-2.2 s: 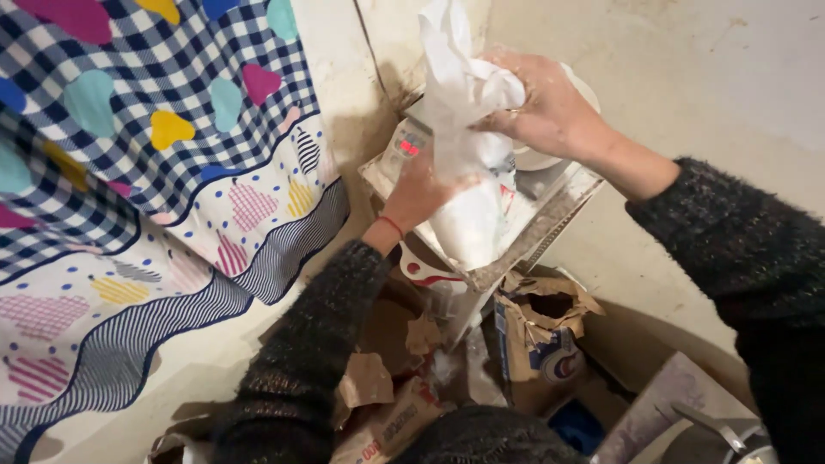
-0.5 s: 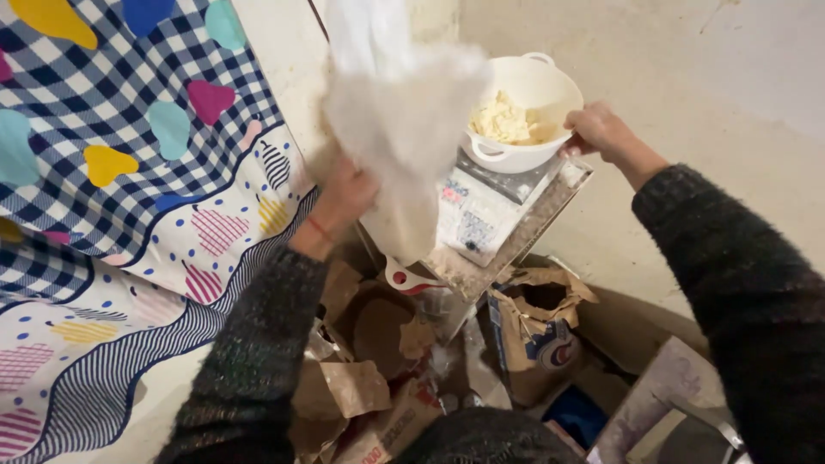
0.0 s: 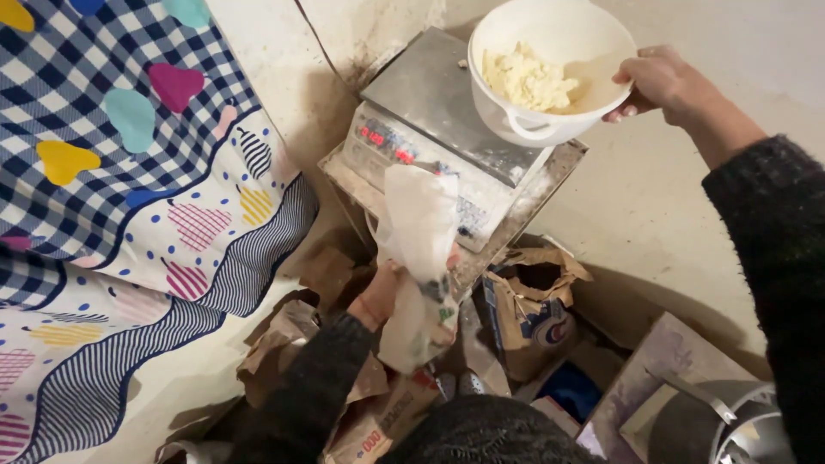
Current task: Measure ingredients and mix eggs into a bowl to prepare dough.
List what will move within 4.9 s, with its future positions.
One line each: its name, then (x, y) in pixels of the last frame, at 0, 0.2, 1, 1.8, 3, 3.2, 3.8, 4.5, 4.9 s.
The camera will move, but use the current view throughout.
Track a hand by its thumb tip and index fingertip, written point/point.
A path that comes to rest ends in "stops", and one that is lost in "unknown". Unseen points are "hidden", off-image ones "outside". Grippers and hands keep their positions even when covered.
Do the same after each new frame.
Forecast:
white plastic bag: (419, 264) (431, 257) (445, 249) (489, 51) (505, 44) (500, 42) (310, 98) (292, 143) (288, 152)
white two-handled bowl with butter: (552, 71) (574, 63) (594, 48) (674, 18) (688, 37) (676, 39) (514, 82) (502, 87) (502, 87)
left hand: (415, 253)/(438, 247) (423, 247)/(451, 254) (434, 241)/(454, 249) (488, 53)/(480, 49) (532, 49)/(462, 11) (501, 62)/(475, 55) (299, 105)/(305, 107) (287, 170)/(297, 176) (285, 189)/(294, 192)
right hand: (624, 75)/(616, 82) (647, 65)/(636, 76) (667, 48)/(652, 63) (753, 22)/(736, 39) (771, 51)/(752, 61) (756, 52)/(738, 63) (576, 81)/(571, 88) (514, 227)/(505, 216) (494, 254)/(470, 229)

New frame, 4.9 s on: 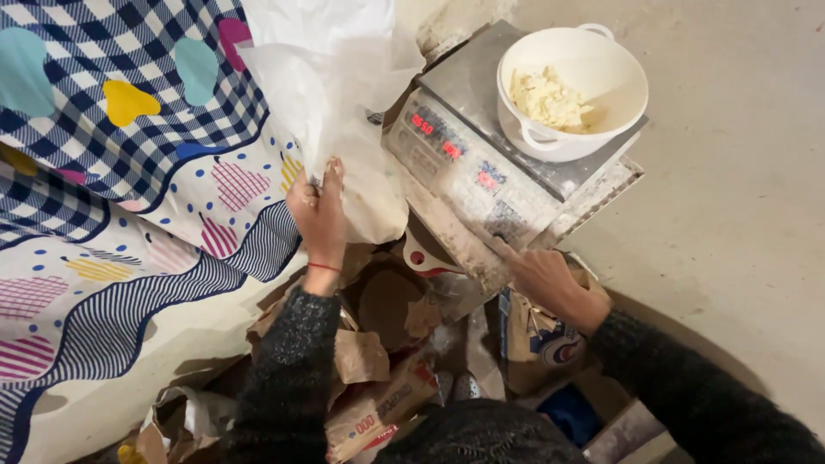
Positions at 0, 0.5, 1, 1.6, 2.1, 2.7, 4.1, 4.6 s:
white plastic bag: (342, 129) (344, 121) (383, 114) (779, 256) outside outside outside hidden
left hand: (333, 166)/(341, 170) (330, 158)/(339, 161) (360, 151)/(362, 141) (687, 261)/(705, 248) outside outside unknown
right hand: (524, 265)/(503, 235) (518, 261)/(502, 233) (520, 245)/(514, 221) (803, 305)/(780, 289) outside outside outside unknown

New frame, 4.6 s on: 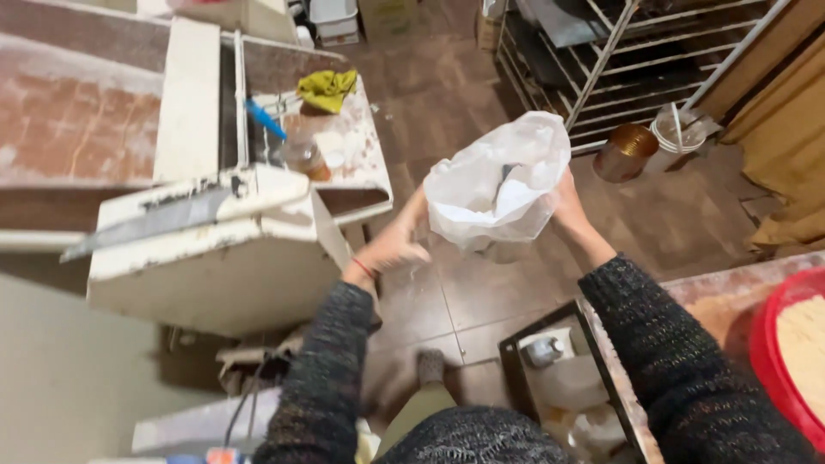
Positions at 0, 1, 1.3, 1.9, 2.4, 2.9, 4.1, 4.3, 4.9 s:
white plastic bag: (496, 187) (462, 116) (457, 120) (460, 137) (475, 112) (508, 48) outside outside outside
small clear bag with a pale lump: (470, 232) (470, 232) (470, 232) (465, 234) (483, 199) (522, 82) outside outside outside
left hand: (436, 261)/(437, 181) (455, 138)/(450, 131) (458, 143)/(449, 133) (453, 161)/(448, 154) (470, 133)/(463, 123) (498, 79)/(495, 66) outside outside outside
right hand: (524, 177)/(527, 157) (484, 182)/(492, 162) (481, 221)/(490, 199) (469, 243)/(471, 220) (491, 191)/(494, 190) (549, 51)/(552, 50) outside outside outside

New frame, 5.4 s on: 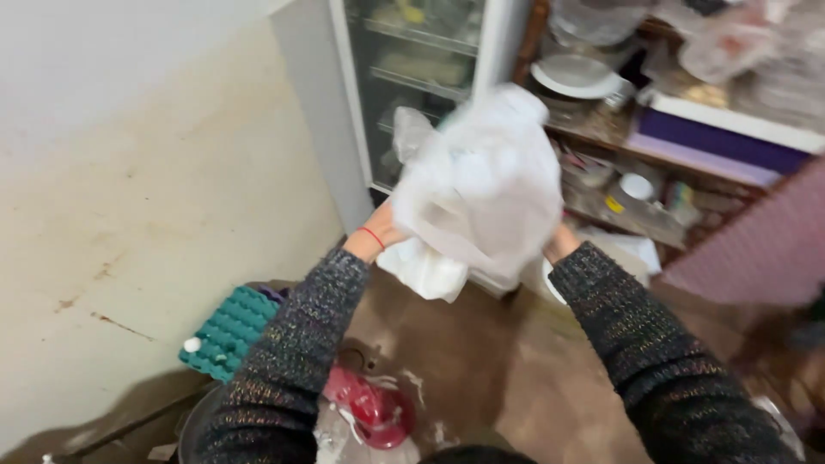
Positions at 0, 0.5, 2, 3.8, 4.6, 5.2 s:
white plastic bag: (464, 200) (319, 81) (265, 30) outside outside outside
small clear bag with a pale lump: (411, 135) (267, 83) hidden hidden hidden hidden
white-framed glass fridge door: (412, 71) (412, 71) outside hidden (538, 124) (449, 62)
left hand: (431, 211)/(436, 186) (315, 91)/(306, 80) (273, 31)/(279, 44) outside (467, 1)/outside outside
right hand: (507, 176)/(484, 176) (383, 66)/(378, 72) outside unknown

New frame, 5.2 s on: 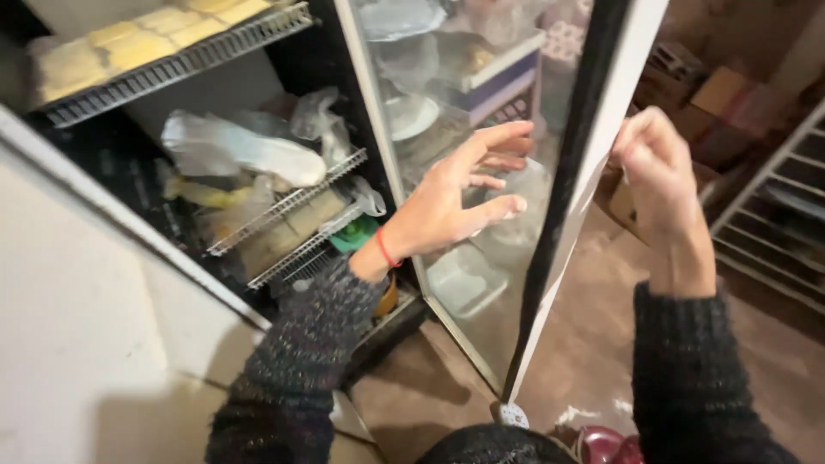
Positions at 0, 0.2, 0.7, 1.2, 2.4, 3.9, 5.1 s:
white-framed glass fridge door: (496, 168) (443, 203) (268, 220) (270, 205) hidden hidden hidden
left hand: (519, 205)/(525, 123) (401, 202)/(383, 108) (112, 197)/outside (190, 216)/(124, 210) outside unknown
right hand: (627, 143)/(625, 151) (519, 235)/(503, 211) (203, 318)/(186, 280) (245, 245)/(236, 221) outside unknown

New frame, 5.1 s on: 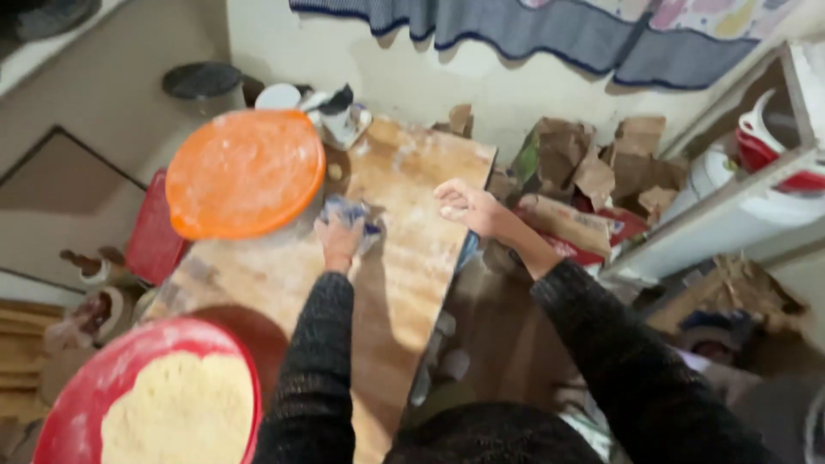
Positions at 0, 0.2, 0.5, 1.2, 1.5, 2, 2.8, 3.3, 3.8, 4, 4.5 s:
blue and white sugar packet: (351, 222) (361, 221) (498, 161) outside outside outside outside outside outside outside outside
left hand: (363, 221)/(334, 209) (373, 208)/(366, 206) (475, 145)/(475, 152) outside (823, 138)/outside outside outside outside outside outside outside
right hand: (445, 216)/(441, 200) (461, 187)/(454, 175) (517, 144)/(508, 122) outside outside outside outside outside outside outside outside

